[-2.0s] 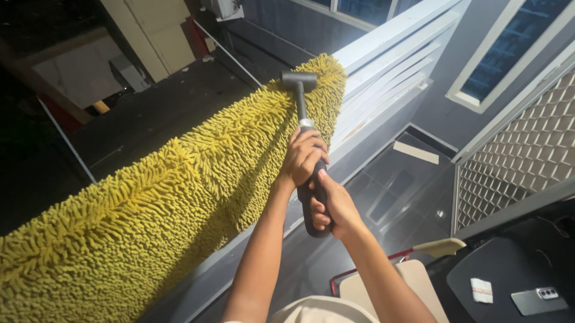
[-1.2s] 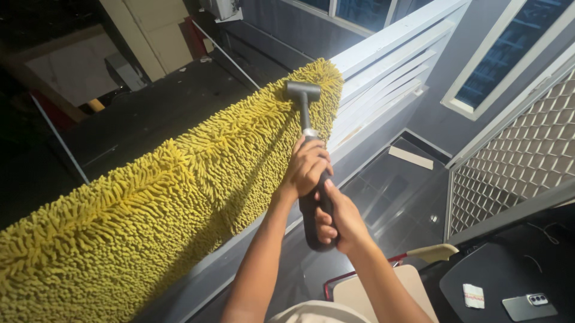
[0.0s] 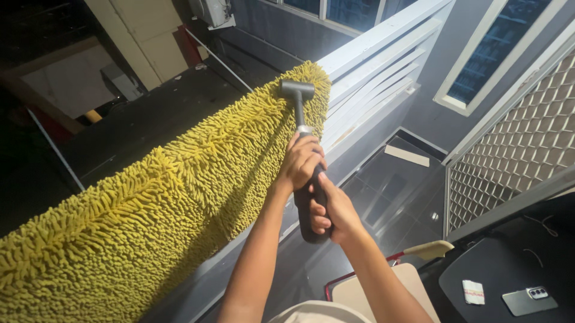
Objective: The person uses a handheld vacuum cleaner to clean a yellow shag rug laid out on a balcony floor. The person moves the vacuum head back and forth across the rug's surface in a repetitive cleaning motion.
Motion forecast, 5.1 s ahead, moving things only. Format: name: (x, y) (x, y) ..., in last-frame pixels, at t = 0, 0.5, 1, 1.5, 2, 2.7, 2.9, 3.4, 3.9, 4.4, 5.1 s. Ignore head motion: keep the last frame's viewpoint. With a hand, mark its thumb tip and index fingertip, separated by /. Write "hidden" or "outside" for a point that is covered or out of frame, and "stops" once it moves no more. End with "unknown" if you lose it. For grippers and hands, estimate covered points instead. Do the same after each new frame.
black handheld vacuum cleaner: (306, 163) (310, 154) (311, 150) (315, 149) (316, 152) (318, 147) (316, 160) (320, 136) (313, 140) (307, 164) (302, 163)
left hand: (317, 159)/(322, 168) (322, 148)/(326, 158) (323, 145)/(325, 152) (324, 142)/(328, 152) (326, 147)/(329, 156) (329, 142)/(330, 150) (325, 156)/(330, 165) (328, 131)/(333, 141) (324, 134)/(326, 142) (316, 159)/(321, 168) (312, 160)/(318, 169)
right hand: (324, 175)/(312, 190) (327, 164)/(315, 180) (327, 157)/(315, 173) (330, 156)/(318, 171) (332, 160)/(321, 175) (333, 154)/(321, 169) (332, 170)/(321, 186) (332, 144)/(321, 159) (327, 145)/(317, 160) (321, 174)/(309, 189) (317, 177)/(305, 192)

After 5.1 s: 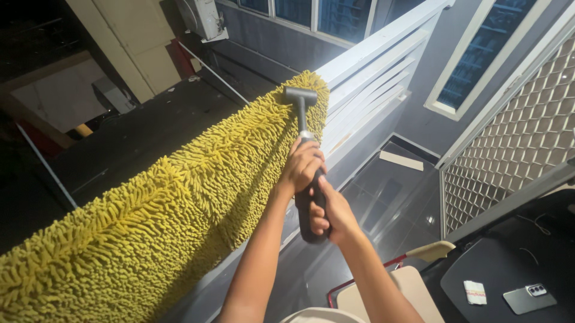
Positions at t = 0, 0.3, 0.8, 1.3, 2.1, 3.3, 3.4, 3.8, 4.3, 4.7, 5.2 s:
black handheld vacuum cleaner: (308, 166) (309, 168) (305, 168) (300, 169) (297, 182) (284, 192) (283, 197) (277, 196) (271, 195) (266, 201) (267, 209)
left hand: (317, 162)/(323, 171) (318, 164)/(323, 173) (315, 164)/(318, 172) (310, 165)/(314, 174) (306, 177)/(312, 187) (292, 189)/(300, 198) (291, 191)/(300, 200) (291, 193)/(294, 195) (279, 191)/(287, 198) (276, 195)/(284, 204) (276, 206)/(283, 213)
right hand: (324, 178)/(313, 194) (325, 179)/(313, 196) (320, 179)/(309, 195) (315, 182)/(305, 198) (312, 197)/(302, 214) (298, 209)/(287, 226) (297, 212)/(286, 231) (289, 212)/(279, 230) (283, 212)/(272, 228) (280, 218)/(270, 235) (280, 228)/(270, 245)

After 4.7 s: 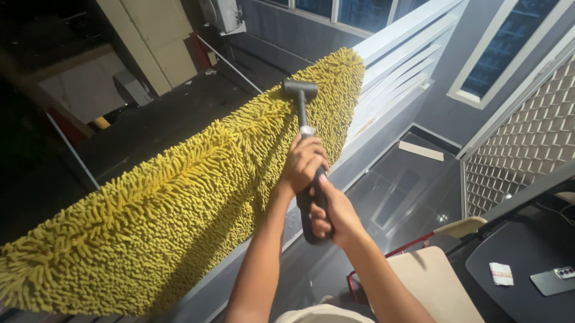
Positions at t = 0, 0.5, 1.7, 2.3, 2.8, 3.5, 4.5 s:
black handheld vacuum cleaner: (309, 163) (310, 171) (307, 168) (305, 173) (301, 178) (300, 171) (275, 188)
left hand: (318, 158)/(324, 169) (318, 168)/(323, 177) (317, 163)/(323, 174) (315, 169)/(321, 178) (309, 174)/(315, 183) (309, 166)/(316, 176) (285, 185)/(291, 194)
right hand: (324, 177)/(314, 194) (324, 187)/(314, 203) (325, 184)/(314, 201) (321, 188)/(310, 206) (316, 193)/(305, 211) (316, 185)/(306, 201) (289, 205)/(276, 222)

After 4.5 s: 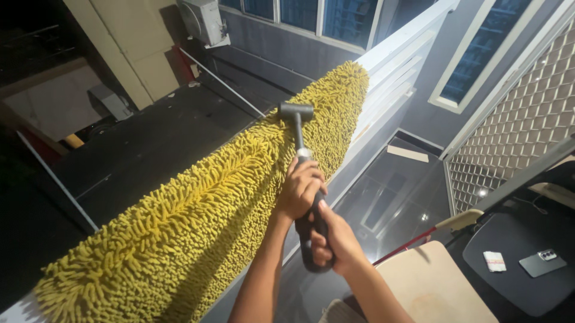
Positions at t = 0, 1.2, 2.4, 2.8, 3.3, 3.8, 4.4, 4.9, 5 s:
black handheld vacuum cleaner: (307, 188) (311, 206) (316, 224) (309, 215) (293, 219) (280, 227) (283, 229) (292, 208) (294, 215)
left hand: (316, 184)/(321, 194) (320, 201)/(326, 211) (324, 218)/(330, 226) (322, 212)/(326, 219) (305, 215)/(311, 222) (292, 220)/(297, 226) (296, 226)/(302, 231) (304, 201)/(308, 208) (306, 210)/(309, 216)
right hand: (325, 203)/(313, 220) (331, 224)/(319, 241) (339, 242)/(329, 260) (333, 233)/(322, 251) (318, 238)/(308, 256) (304, 242)/(292, 262) (307, 248)/(297, 269) (315, 223)/(304, 242) (317, 233)/(305, 253)

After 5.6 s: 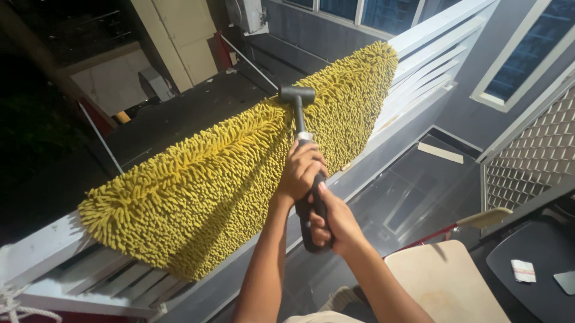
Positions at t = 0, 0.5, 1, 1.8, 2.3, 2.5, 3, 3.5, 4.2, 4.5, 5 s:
black handheld vacuum cleaner: (307, 170) (309, 166) (316, 165) (324, 155) (325, 147) (328, 169) (331, 163) (329, 153) (352, 156) (359, 134) (364, 136)
left hand: (317, 165)/(323, 175) (319, 158)/(324, 169) (326, 158)/(329, 168) (331, 150)/(338, 160) (332, 141)/(337, 152) (336, 165)/(341, 176) (338, 158)/(344, 169) (338, 149)/(342, 159) (360, 153)/(364, 164) (369, 129)/(370, 141) (375, 132)/(374, 143)
right hand: (324, 185)/(312, 201) (326, 176)/(313, 192) (332, 177)/(320, 193) (340, 169)/(328, 185) (341, 159)/(329, 174) (344, 183)/(332, 199) (345, 179)/(334, 193) (341, 162)/(329, 176) (370, 171)/(357, 185) (380, 143)/(367, 158) (386, 146)/(372, 162)

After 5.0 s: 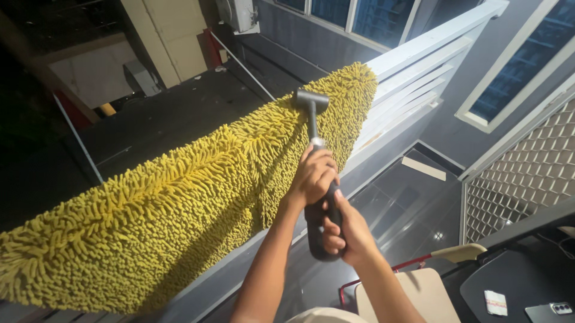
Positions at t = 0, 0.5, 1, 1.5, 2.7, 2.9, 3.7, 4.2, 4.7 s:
black handheld vacuum cleaner: (320, 177) (323, 175) (322, 178) (322, 181) (327, 180) (328, 171) (334, 165) (339, 163) (340, 161)
left hand: (332, 173)/(334, 183) (335, 171)/(337, 182) (335, 176)/(336, 186) (331, 176)/(336, 187) (335, 175)/(340, 186) (339, 166)/(341, 176) (345, 164)/(344, 172) (350, 160)/(351, 169) (350, 158)/(351, 168)
right hand: (342, 192)/(326, 209) (345, 191)/(328, 205) (343, 195)/(328, 210) (337, 196)/(324, 212) (342, 196)/(329, 210) (346, 183)/(331, 199) (353, 179)/(338, 193) (357, 177)/(342, 191) (360, 174)/(347, 189)

